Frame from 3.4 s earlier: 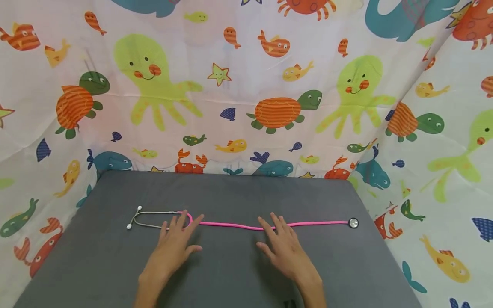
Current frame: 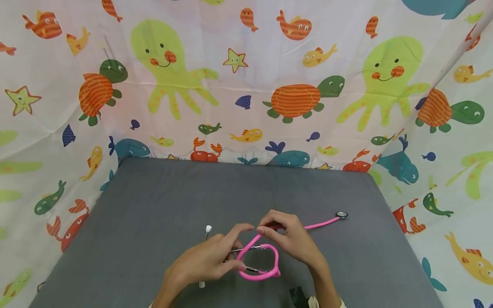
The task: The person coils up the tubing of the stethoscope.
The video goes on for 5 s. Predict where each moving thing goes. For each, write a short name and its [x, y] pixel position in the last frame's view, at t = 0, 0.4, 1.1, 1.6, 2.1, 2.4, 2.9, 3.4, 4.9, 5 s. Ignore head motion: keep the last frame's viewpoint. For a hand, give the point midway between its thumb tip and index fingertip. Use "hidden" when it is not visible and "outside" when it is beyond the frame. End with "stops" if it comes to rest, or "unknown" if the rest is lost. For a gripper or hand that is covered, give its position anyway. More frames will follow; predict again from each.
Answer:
pink stethoscope: [246, 253] [246, 252] [242, 226] [243, 235] [250, 240] [251, 239] [251, 236] [250, 233] [255, 229] [253, 224]
left hand: [253, 247] [255, 247] [241, 222] [245, 238] [251, 236] [249, 236] [260, 235] [259, 231] [254, 231] [253, 226]
right hand: [260, 229] [258, 231] [243, 258] [247, 246] [256, 227] [258, 224] [260, 220] [259, 216] [277, 214] [275, 218]

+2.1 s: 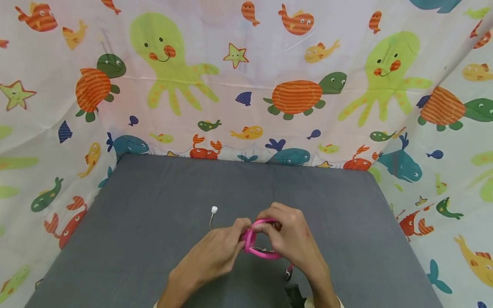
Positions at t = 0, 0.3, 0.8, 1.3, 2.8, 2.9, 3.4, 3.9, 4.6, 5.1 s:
pink stethoscope: [250, 239] [251, 237] [252, 235] [250, 231] [255, 227] [254, 222] [247, 207] [257, 230] [268, 254] [263, 243]
left hand: [251, 235] [249, 234] [260, 234] [260, 229] [255, 229] [253, 224] [248, 209] [261, 229] [270, 258] [264, 244]
right hand: [257, 225] [259, 222] [261, 218] [260, 214] [277, 212] [276, 216] [257, 238] [263, 230] [275, 233] [272, 227]

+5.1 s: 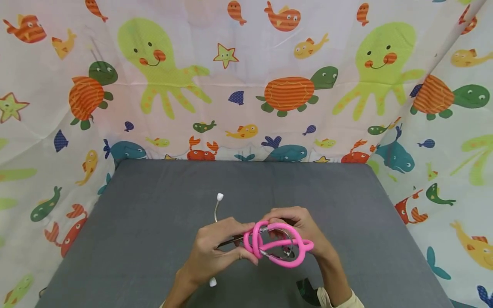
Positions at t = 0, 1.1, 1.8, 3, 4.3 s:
pink stethoscope: [257, 241] [247, 214] [255, 246] [250, 241] [239, 242]
left hand: [257, 242] [249, 218] [256, 247] [249, 239] [238, 241]

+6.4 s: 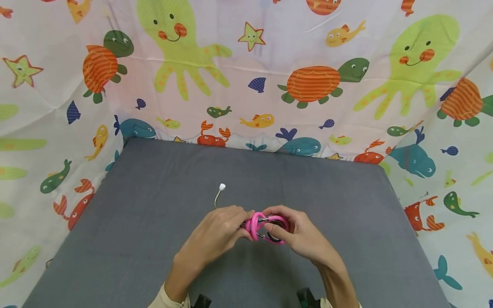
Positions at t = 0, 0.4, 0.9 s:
pink stethoscope: [256, 226] [260, 223] [261, 207]
left hand: [256, 229] [260, 226] [262, 212]
right hand: [265, 220] [272, 220] [276, 206]

